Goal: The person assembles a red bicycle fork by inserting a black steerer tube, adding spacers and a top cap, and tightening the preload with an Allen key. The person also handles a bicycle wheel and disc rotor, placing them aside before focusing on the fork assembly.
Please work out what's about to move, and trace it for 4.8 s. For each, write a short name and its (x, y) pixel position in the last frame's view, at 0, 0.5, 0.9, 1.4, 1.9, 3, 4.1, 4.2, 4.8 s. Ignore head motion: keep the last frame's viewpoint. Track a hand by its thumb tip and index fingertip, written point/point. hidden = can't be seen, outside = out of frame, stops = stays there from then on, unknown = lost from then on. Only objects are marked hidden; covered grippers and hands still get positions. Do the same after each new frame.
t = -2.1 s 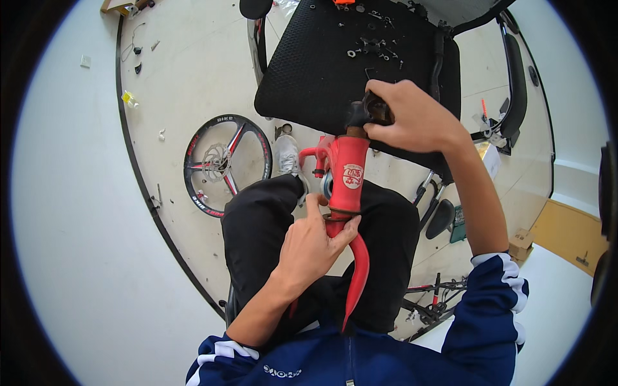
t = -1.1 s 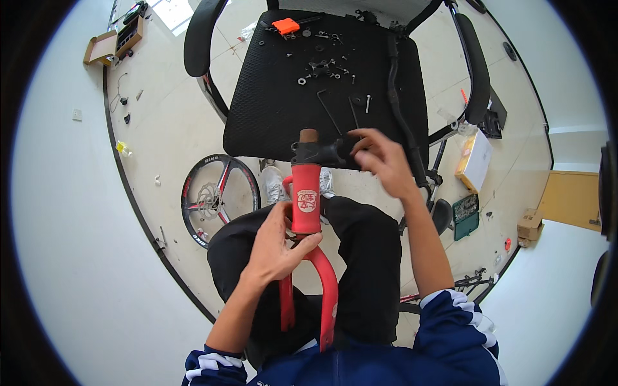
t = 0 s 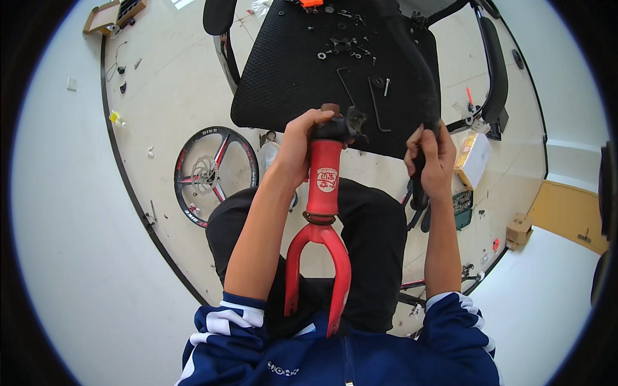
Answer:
black handlebar stem: (340, 127) (331, 137) (330, 132) (329, 125) (329, 111) (327, 117) (313, 124) (316, 125) (319, 119)
black handlebar: (426, 85) (314, 120) (315, 117) (322, 109) (420, 84) (417, 94) stops
round black top cap: (377, 83) (377, 83) (377, 83) (377, 83) (377, 83) (382, 79) (326, 103) (328, 103) (332, 109)
left hand: (326, 114)/(342, 123) (320, 104)/(345, 120) (310, 108)/(333, 122) (355, 171)/(304, 132) (339, 147)/(325, 123) (342, 150)/(322, 120) (342, 149)/(326, 135) (330, 168)/(304, 144) (301, 303)/(297, 287)
right hand: (423, 130)/(417, 135) (370, 142)/(362, 137) (343, 111)/(351, 121) (328, 118)/(331, 103) (418, 98)/(426, 89) (379, 82)/(375, 73) (330, 104)/(322, 101) (329, 103)/(323, 100) (325, 98)/(322, 97)

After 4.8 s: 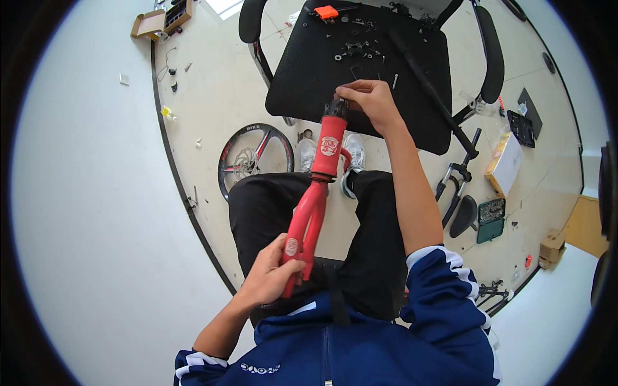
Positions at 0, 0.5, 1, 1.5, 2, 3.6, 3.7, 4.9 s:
red bicycle fork and head tube assembly: (322, 179) (315, 160) (334, 121) (336, 134) (299, 129) (265, 131) (262, 131) (298, 133)
black handlebar stem: (336, 108) (380, 135) (393, 158) (408, 140) (360, 141) (338, 144) (336, 144) (374, 139)
round black top cap: (340, 96) (397, 134) (408, 167) (429, 145) (387, 142) hidden hidden hidden
left hand: (303, 262)/(304, 248) (246, 185)/(245, 181) (273, 81)/(279, 59) (378, 152)/(382, 123) (331, 147)/(336, 121) (339, 153)/(344, 119) (338, 153)/(342, 119) (313, 132)/(285, 134)
right hand: (339, 90)/(338, 90) (399, 127)/(396, 126) (411, 160)/(408, 162) (426, 144)/(421, 138) (379, 142)/(378, 138) (346, 129)/(338, 124) (345, 129)/(337, 124) (367, 134)/(370, 136)

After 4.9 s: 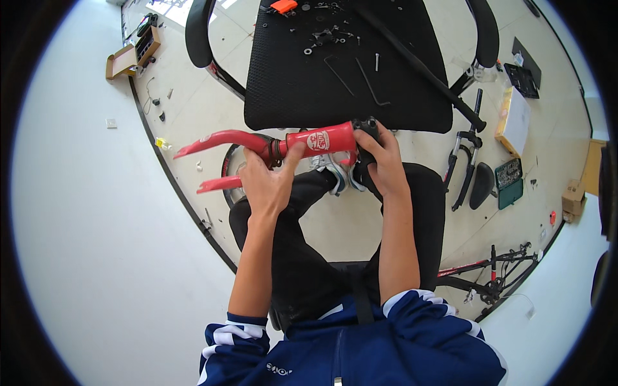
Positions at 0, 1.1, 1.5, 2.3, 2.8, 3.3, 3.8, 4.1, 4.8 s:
red bicycle fork and head tube assembly: (280, 149) (267, 156) (262, 160) (265, 155) (266, 155) (266, 154) (262, 155) (266, 155) (264, 162)
black handlebar stem: (365, 135) (337, 140) (334, 135) (339, 143) hidden hidden hidden hidden hidden
left hand: (295, 144)/(269, 150) (336, 161)/(312, 121) (349, 148)/(336, 114) (354, 144)/(346, 129) (350, 145)/(347, 124) (350, 143)/(348, 120) (349, 147)/(343, 124) (350, 145)/(344, 126) (347, 150)/(340, 129)
right hand: (355, 131)/(360, 131) (338, 125)/(341, 135) (343, 120)/(347, 129) (378, 118)/(370, 99) (364, 110)/(333, 112) (358, 107)/(332, 104) (358, 106)/(333, 105) (354, 121)/(341, 122) (360, 124)/(357, 126)

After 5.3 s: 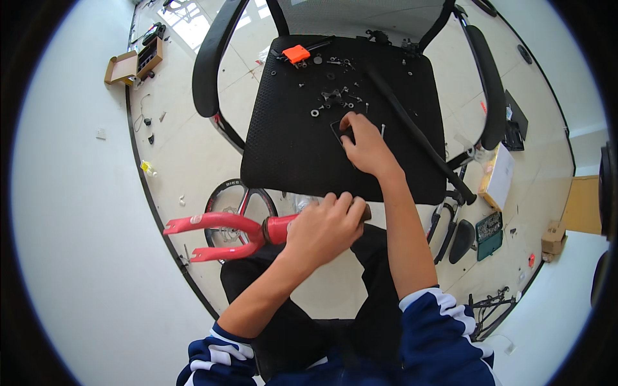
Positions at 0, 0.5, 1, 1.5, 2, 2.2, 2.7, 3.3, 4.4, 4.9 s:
red bicycle fork and head tube assembly: (269, 230) (270, 237) (269, 239) (272, 240) (278, 241) (279, 241) (308, 230) (290, 240) (278, 237) (260, 229)
long silver bolt: (382, 130) hidden hidden hidden hidden hidden hidden hidden (382, 136) (391, 198)
small dark screw: hidden (358, 98) (357, 107) (350, 103) (355, 107) (360, 102) (360, 102) (360, 103) (372, 111) (372, 111)
left hand: (356, 223)/(352, 205) (357, 234)/(355, 212) (359, 228)/(352, 218) (360, 226)/(354, 219) (358, 224)/(355, 214) (359, 224)/(355, 214) (372, 219)/(363, 211) (366, 220)/(362, 214) (366, 234)/(359, 214) (348, 226)/(345, 209)
right hand: (349, 139)/(348, 129) (361, 104)/(363, 97) (362, 108)/(365, 107) (355, 108)/(357, 104) (363, 106)/(362, 104) (367, 102)/(367, 99) (360, 112)/(365, 105) (364, 105)/(365, 96) (383, 130)/(390, 125) (398, 192)/(401, 187)

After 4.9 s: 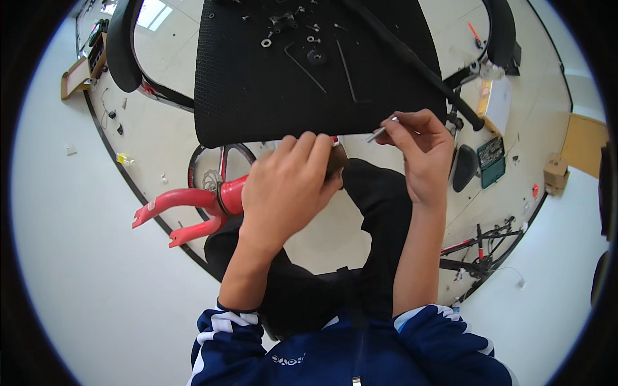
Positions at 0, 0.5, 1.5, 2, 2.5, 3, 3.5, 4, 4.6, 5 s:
red bicycle fork and head tube assembly: (224, 198) (227, 201) (217, 204) (217, 204) (217, 203) (215, 202) (221, 199) (230, 194) (238, 189) (235, 192)
black handlebar stem: (326, 166) (309, 169) (304, 173) (304, 173) (303, 168) hidden hidden hidden hidden hidden
round black top cap: (316, 57) (316, 57) (316, 57) (323, 102) (325, 152) (322, 152) (329, 150) (345, 143) (360, 146) (356, 151)
long silver bolt: (380, 131) (351, 146) (355, 45) (356, 33) stops
left hand: (331, 172)/(323, 151) (322, 168)/(313, 150) (315, 175)/(307, 154) (314, 174)/(307, 153) (315, 172)/(306, 150) (317, 169)/(309, 145) (325, 170)/(317, 147) (336, 164)/(331, 135) (352, 163)/(351, 127) (348, 164)/(350, 131)
right hand: (388, 122)/(392, 115) (347, 142)/(351, 143) (354, 52)/(352, 41) (329, 114)/(327, 100) (333, 166)/(330, 152) (323, 163)/(322, 144) (332, 162)/(330, 137) (347, 156)/(346, 140) (365, 155)/(362, 143) (364, 114)/(362, 108)

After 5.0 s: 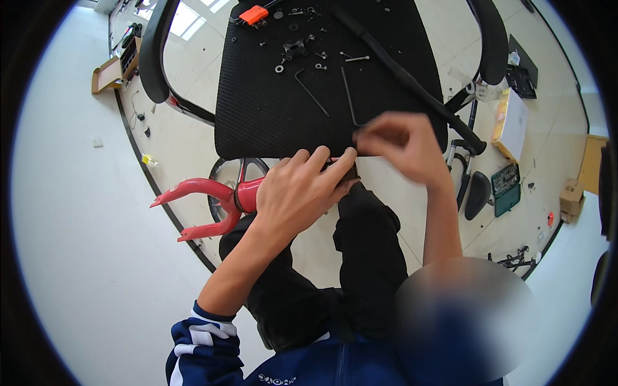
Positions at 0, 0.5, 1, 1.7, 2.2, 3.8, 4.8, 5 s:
red bicycle fork and head tube assembly: (241, 197) (228, 202) (235, 197) (234, 197) (230, 198) stops
round black top cap: (353, 169) (325, 174) (332, 170) (340, 168) (334, 169) (335, 168) (338, 168) (338, 164)
long silver bolt: (357, 59) (356, 89) (343, 164) (358, 168) (343, 166) (341, 165) (344, 164) (344, 160)
left hand: (346, 181)/(348, 150) (322, 185)/(323, 156) (326, 180)/(327, 151) (333, 181)/(332, 152) (334, 183)/(326, 152) (330, 184)/(325, 154) (332, 176)/(327, 147) (333, 177)/(328, 147)
right hand: (362, 135)/(361, 129) (368, 103)/(368, 99) (352, 171)/(347, 163) (360, 168)/(355, 161) (343, 161)/(347, 164) (351, 161)/(351, 161) (355, 151)/(354, 160) (359, 146)/(355, 155)

